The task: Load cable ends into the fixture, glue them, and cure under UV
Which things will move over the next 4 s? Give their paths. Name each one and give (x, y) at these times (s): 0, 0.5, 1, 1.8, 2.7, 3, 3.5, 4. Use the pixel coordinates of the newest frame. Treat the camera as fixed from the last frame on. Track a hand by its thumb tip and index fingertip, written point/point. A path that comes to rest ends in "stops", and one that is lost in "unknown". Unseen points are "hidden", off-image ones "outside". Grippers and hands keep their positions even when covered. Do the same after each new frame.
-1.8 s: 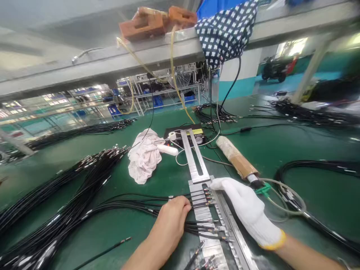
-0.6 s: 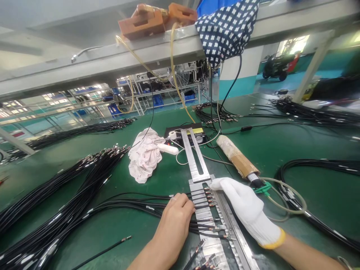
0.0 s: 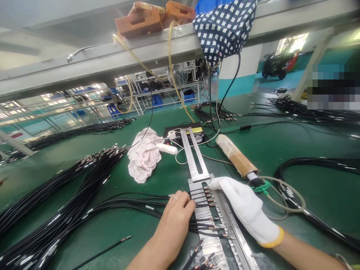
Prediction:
left hand: (192, 206)/(193, 213) (194, 206)/(198, 213) (195, 209)/(199, 217) (190, 220)/(192, 225) (187, 207)/(191, 214) (187, 205)/(191, 213) (191, 208)/(194, 216) (192, 212)/(195, 218)
right hand: (220, 181)/(211, 187) (219, 188)/(210, 195) (208, 225)/(205, 214) (223, 180)/(212, 191) (223, 177)/(212, 189) (222, 179)/(211, 191) (224, 180)/(214, 188) (217, 201)/(212, 212)

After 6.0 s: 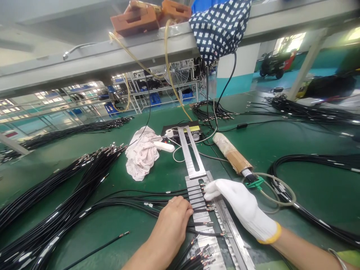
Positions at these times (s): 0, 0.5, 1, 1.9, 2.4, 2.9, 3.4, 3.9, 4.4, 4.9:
black cable with metal ends: hidden hidden hidden hidden hidden hidden (140, 218) (140, 218) (140, 218) (135, 231)
left hand: (187, 207)/(190, 216) (192, 210)/(196, 218) (196, 214)/(198, 221) (188, 232)/(187, 236) (190, 215)/(193, 221) (192, 215)/(195, 223) (196, 216)/(199, 225) (196, 220)/(201, 222) (190, 266)/(194, 227) (189, 263)/outside
right hand: (215, 179)/(206, 191) (214, 180)/(206, 191) (214, 204)/(209, 213) (216, 188)/(208, 198) (218, 181)/(209, 192) (216, 182)/(207, 194) (213, 189)/(208, 194) (206, 208)/(200, 192) (210, 208)/(200, 190) (206, 204)/(199, 190)

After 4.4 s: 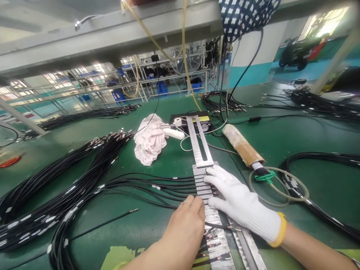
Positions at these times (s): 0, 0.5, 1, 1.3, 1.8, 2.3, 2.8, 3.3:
black cable with metal ends: (150, 201) (146, 207) (147, 198) (147, 197) (147, 196) (145, 198) (147, 199) (147, 201)
left hand: (192, 244)/(197, 212) (192, 240)/(193, 251) (196, 207)/(194, 218) (190, 202)/(189, 213) (192, 205)/(186, 217) (192, 202)/(184, 216) (193, 206)/(185, 218) (199, 209)/(185, 220)
right hand: (215, 196)/(206, 179) (211, 192)/(205, 179) (217, 174)/(210, 173) (220, 173)/(212, 173) (219, 172)/(212, 172) (220, 172)/(213, 174) (219, 180)/(213, 180) (216, 204)/(207, 187)

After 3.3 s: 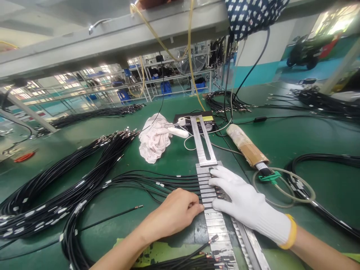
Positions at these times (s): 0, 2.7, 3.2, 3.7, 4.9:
black cable with metal ends: (152, 196) (157, 202) stops
black cable with metal ends: hidden outside outside (107, 258) (132, 234)
left hand: (202, 205)/(188, 216) outside outside outside (202, 208)/(200, 216)

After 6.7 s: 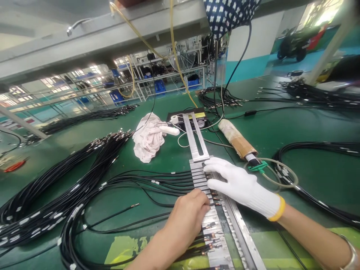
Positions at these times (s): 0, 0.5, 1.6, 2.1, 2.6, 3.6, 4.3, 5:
black cable with metal ends: hidden hidden (119, 263) outside (105, 264) (127, 235) (127, 236) (129, 240)
left hand: (205, 204)/(208, 210) (207, 203)/(209, 210) (185, 234)/(190, 241) (201, 247)/(201, 247) (192, 219)/(195, 231) (197, 211)/(203, 222) (199, 212)/(206, 220) (201, 226)/(206, 221)
right hand: (211, 180)/(205, 173) (214, 198)/(204, 179) (211, 191)/(201, 178) unknown

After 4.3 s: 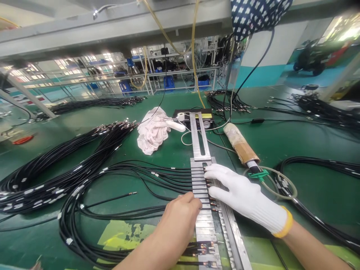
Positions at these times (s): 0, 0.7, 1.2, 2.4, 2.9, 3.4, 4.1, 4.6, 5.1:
black cable with metal ends: hidden hidden hidden (117, 235) (116, 225) (117, 224) (118, 231) (119, 233) (117, 235)
left hand: (193, 208)/(198, 217) (193, 221)/(198, 217) (180, 218)/(188, 219) (177, 215)/(176, 227) (180, 209)/(178, 221) (182, 208)/(179, 219) (183, 208)/(179, 222) (192, 211)/(180, 225) (195, 214)/(183, 223)
right hand: (214, 187)/(205, 179) (211, 202)/(201, 181) (210, 202)/(202, 177) (214, 187)/(206, 173) (216, 187)/(207, 172) (217, 187)/(207, 173) (215, 207)/(204, 185) (211, 209)/(201, 182) (210, 208)/(201, 178)

